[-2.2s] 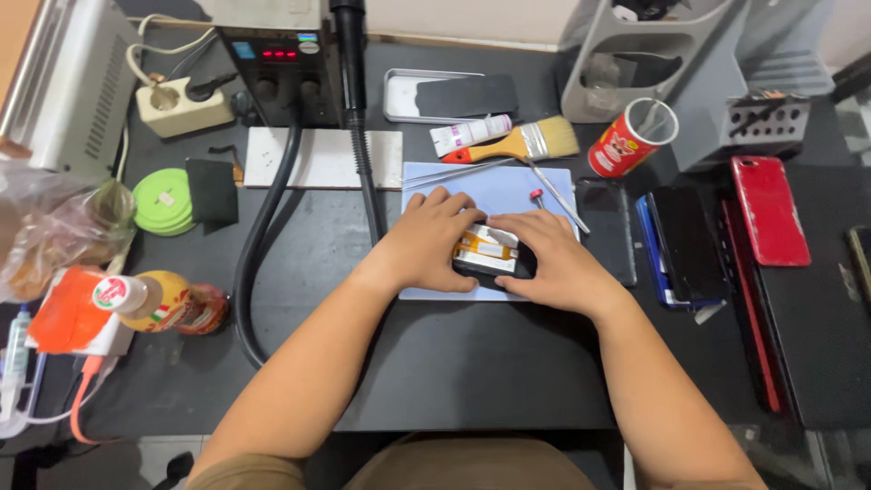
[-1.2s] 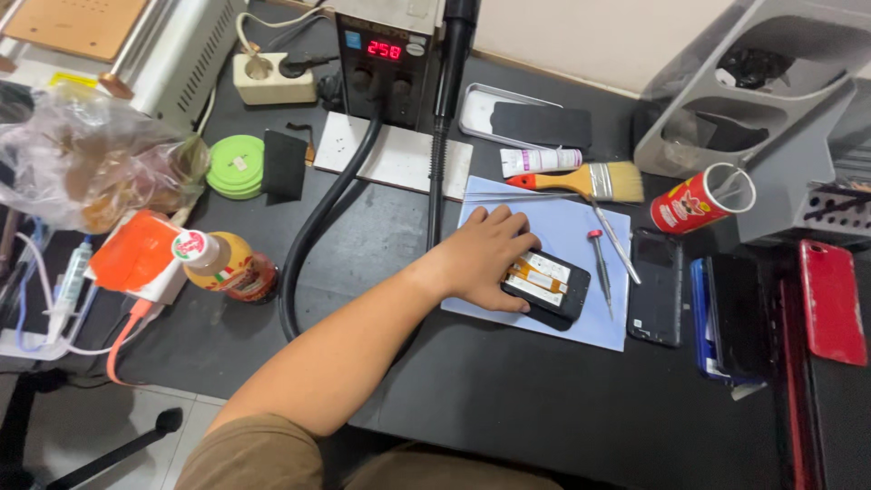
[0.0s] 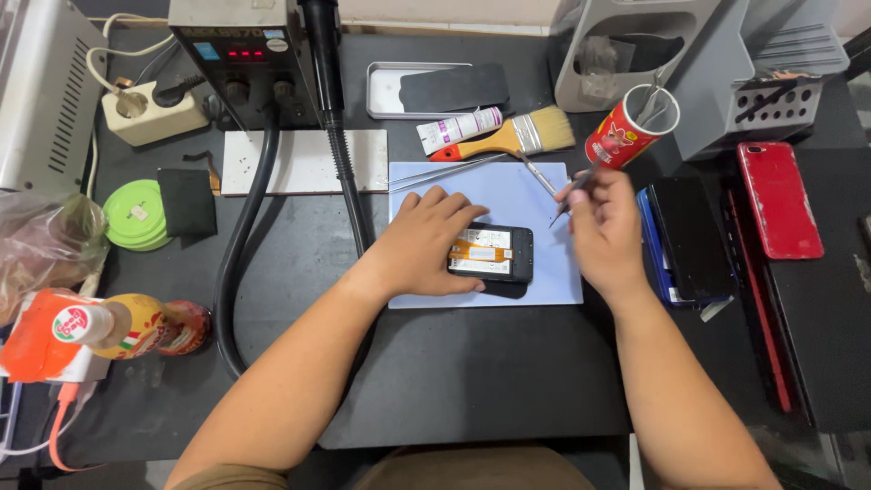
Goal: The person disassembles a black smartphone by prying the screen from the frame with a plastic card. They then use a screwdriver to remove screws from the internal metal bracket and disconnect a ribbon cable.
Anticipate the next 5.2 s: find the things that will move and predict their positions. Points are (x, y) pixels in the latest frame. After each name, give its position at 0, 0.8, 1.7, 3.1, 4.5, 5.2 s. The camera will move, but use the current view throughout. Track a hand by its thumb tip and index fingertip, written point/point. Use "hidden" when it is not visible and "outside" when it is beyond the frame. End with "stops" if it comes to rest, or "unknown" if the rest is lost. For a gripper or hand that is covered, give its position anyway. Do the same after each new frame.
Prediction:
opened black smartphone with exposed battery: (474, 250) (465, 244) (466, 247) (467, 247) (468, 246) (465, 233)
precision screwdriver with red cap: (573, 197) (552, 219) (539, 211) (532, 218) (534, 213) (524, 211)
right hand: (573, 196)/(577, 182) (532, 250)/(555, 208) (529, 219)/(563, 178) (523, 230)/(545, 199) (516, 226)/(551, 190) (513, 224)/(536, 188)

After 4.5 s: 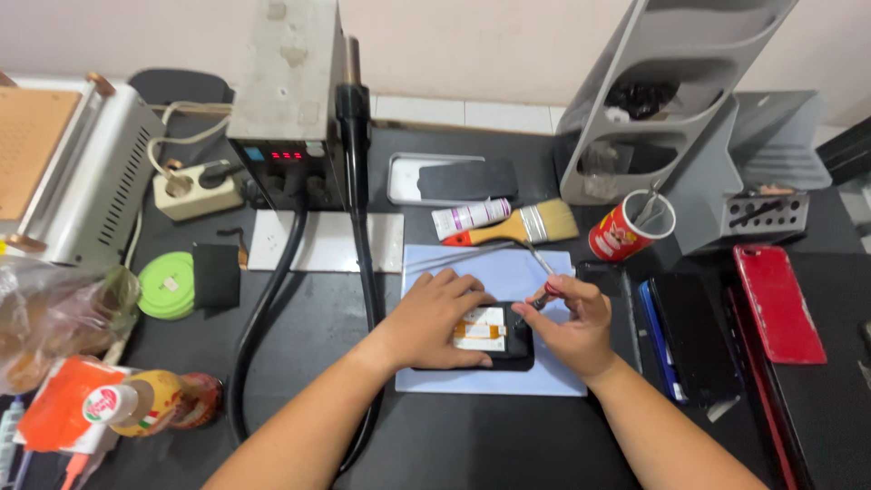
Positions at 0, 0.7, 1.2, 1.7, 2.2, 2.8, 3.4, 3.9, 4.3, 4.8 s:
opened black smartphone with exposed battery: (474, 331) (471, 318) stops
left hand: (487, 367)/(491, 302) (484, 362)/(483, 293) (486, 353)/(484, 285) (485, 355)/(486, 291) stops
right hand: (519, 312)/(552, 283) (517, 310)/(538, 280) (518, 297)/(550, 273) (523, 302)/(559, 282) (521, 309)/(542, 281) (521, 308)/(542, 277) (519, 310)/(538, 279) (525, 303)/(540, 274) (536, 301)/(545, 275) (536, 299)/(542, 279)

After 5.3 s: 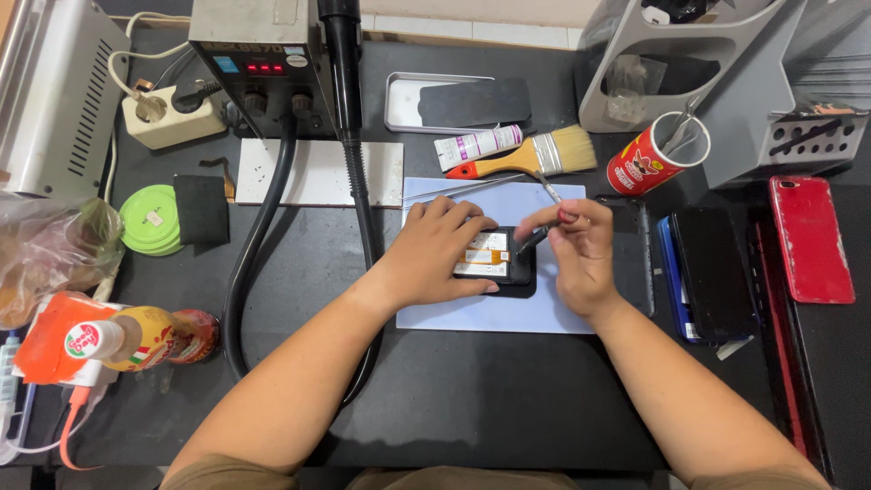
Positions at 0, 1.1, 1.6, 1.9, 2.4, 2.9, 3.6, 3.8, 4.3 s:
precision screwdriver with red cap: (540, 234) (544, 224) (555, 214) (540, 225) (548, 251) (548, 256) (547, 258) (544, 263) (554, 235)
left hand: (491, 294)/(492, 228) (492, 294)/(492, 227) (490, 273)/(485, 240) (492, 243)/(474, 212) (472, 248)/(474, 229) (475, 247)/(473, 231) (492, 267)/(488, 247) (496, 268)/(483, 259) (490, 256)/(482, 255)
right hand: (545, 238)/(560, 208) (540, 235)/(568, 189) (551, 223)/(600, 191) (536, 232)/(553, 226) (542, 262)/(541, 244) (545, 264)/(543, 248) (541, 269)/(533, 250) (536, 273)/(524, 256) (539, 247)/(581, 196)

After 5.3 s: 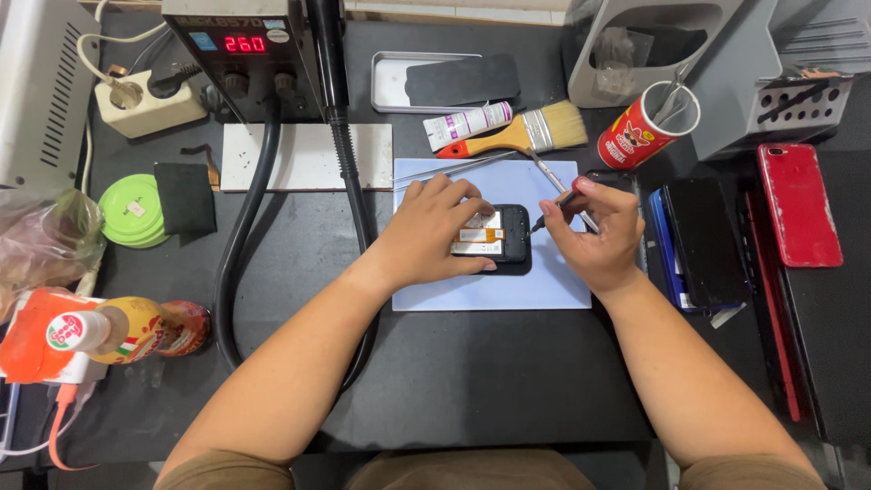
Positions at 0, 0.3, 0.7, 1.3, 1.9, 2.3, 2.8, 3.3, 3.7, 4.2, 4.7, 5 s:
right hand: (546, 204)/(585, 185) (547, 205)/(587, 188) (540, 208)/(578, 192) (532, 222)/(556, 192) (544, 217)/(561, 183) (537, 224)/(562, 186) (546, 216)/(563, 183) (554, 213)/(575, 180) (553, 211)/(576, 183) (552, 211)/(577, 175) stops

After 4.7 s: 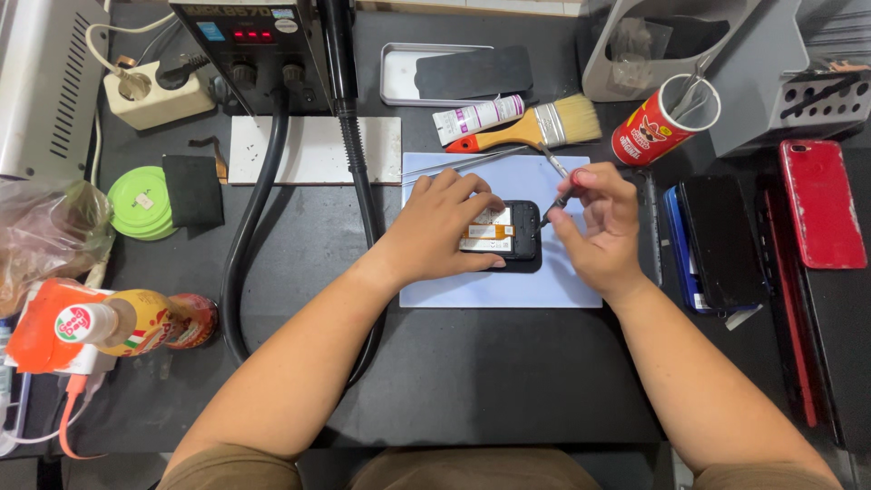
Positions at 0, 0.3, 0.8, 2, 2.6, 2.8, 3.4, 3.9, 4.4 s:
precision screwdriver with red cap: (558, 204) (561, 202) (567, 196) (572, 221) (581, 200) (608, 170) (586, 180) (576, 188) (565, 208)
left hand: (499, 270)/(499, 209) (498, 270)/(498, 209) (498, 270)/(498, 210) (496, 246)/(487, 218) (500, 255)/(492, 203) (499, 268)/(492, 204) (499, 269)/(491, 203) (500, 267)/(495, 197) (500, 277)/(515, 219)
right hand: (558, 213)/(585, 176) (562, 210)/(587, 171) (556, 205)/(599, 161) (577, 229)/(564, 216) (574, 207)/(575, 192) (597, 180)/(611, 167) (582, 191)/(608, 190) (571, 195)/(598, 173) (555, 214)/(596, 169)

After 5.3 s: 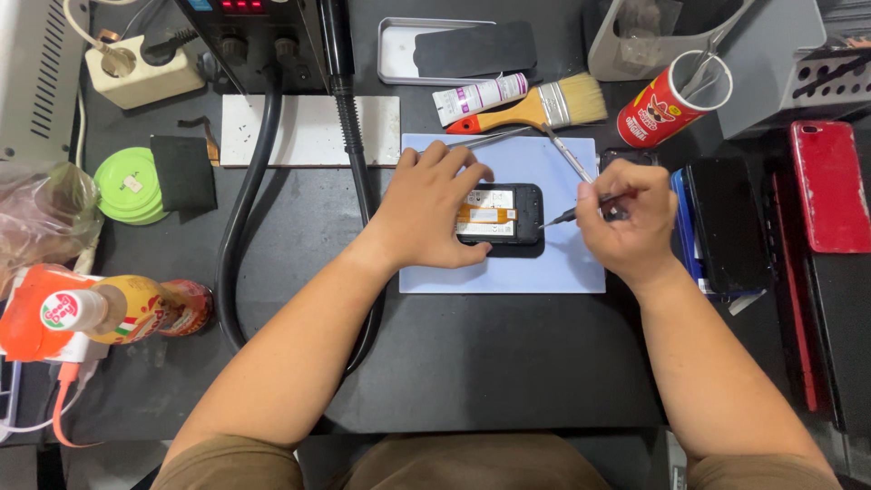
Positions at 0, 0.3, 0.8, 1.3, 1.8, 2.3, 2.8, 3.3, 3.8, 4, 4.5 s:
opened black smartphone with exposed battery: (482, 214) (480, 213) (500, 228) (505, 220) (495, 217) (498, 211) (492, 209) stops
precision screwdriver with red cap: (582, 211) (605, 198) (621, 188) (612, 189) (588, 194) (578, 178) (525, 167) (497, 162) (485, 163) (476, 160) (472, 159)
left hand: (480, 251)/(481, 184) (474, 253)/(479, 186) (481, 265)/(495, 189) (498, 260)/(498, 179) (472, 261)/(483, 174) (458, 252)/(457, 170) (457, 251)/(458, 152) (455, 254)/(454, 145) (456, 255)/(453, 146) (455, 254)/(452, 146) (456, 255)/(446, 150)
right hand: (579, 184)/(616, 183) (601, 171)/(638, 174) (622, 163)/(662, 174) (611, 161)/(651, 176) (584, 173)/(622, 179) (566, 169)/(613, 162) (497, 160)/(535, 148) (480, 151)/(513, 140) (462, 163)/(489, 145) (455, 169)/(475, 153) (439, 173)/(456, 153)

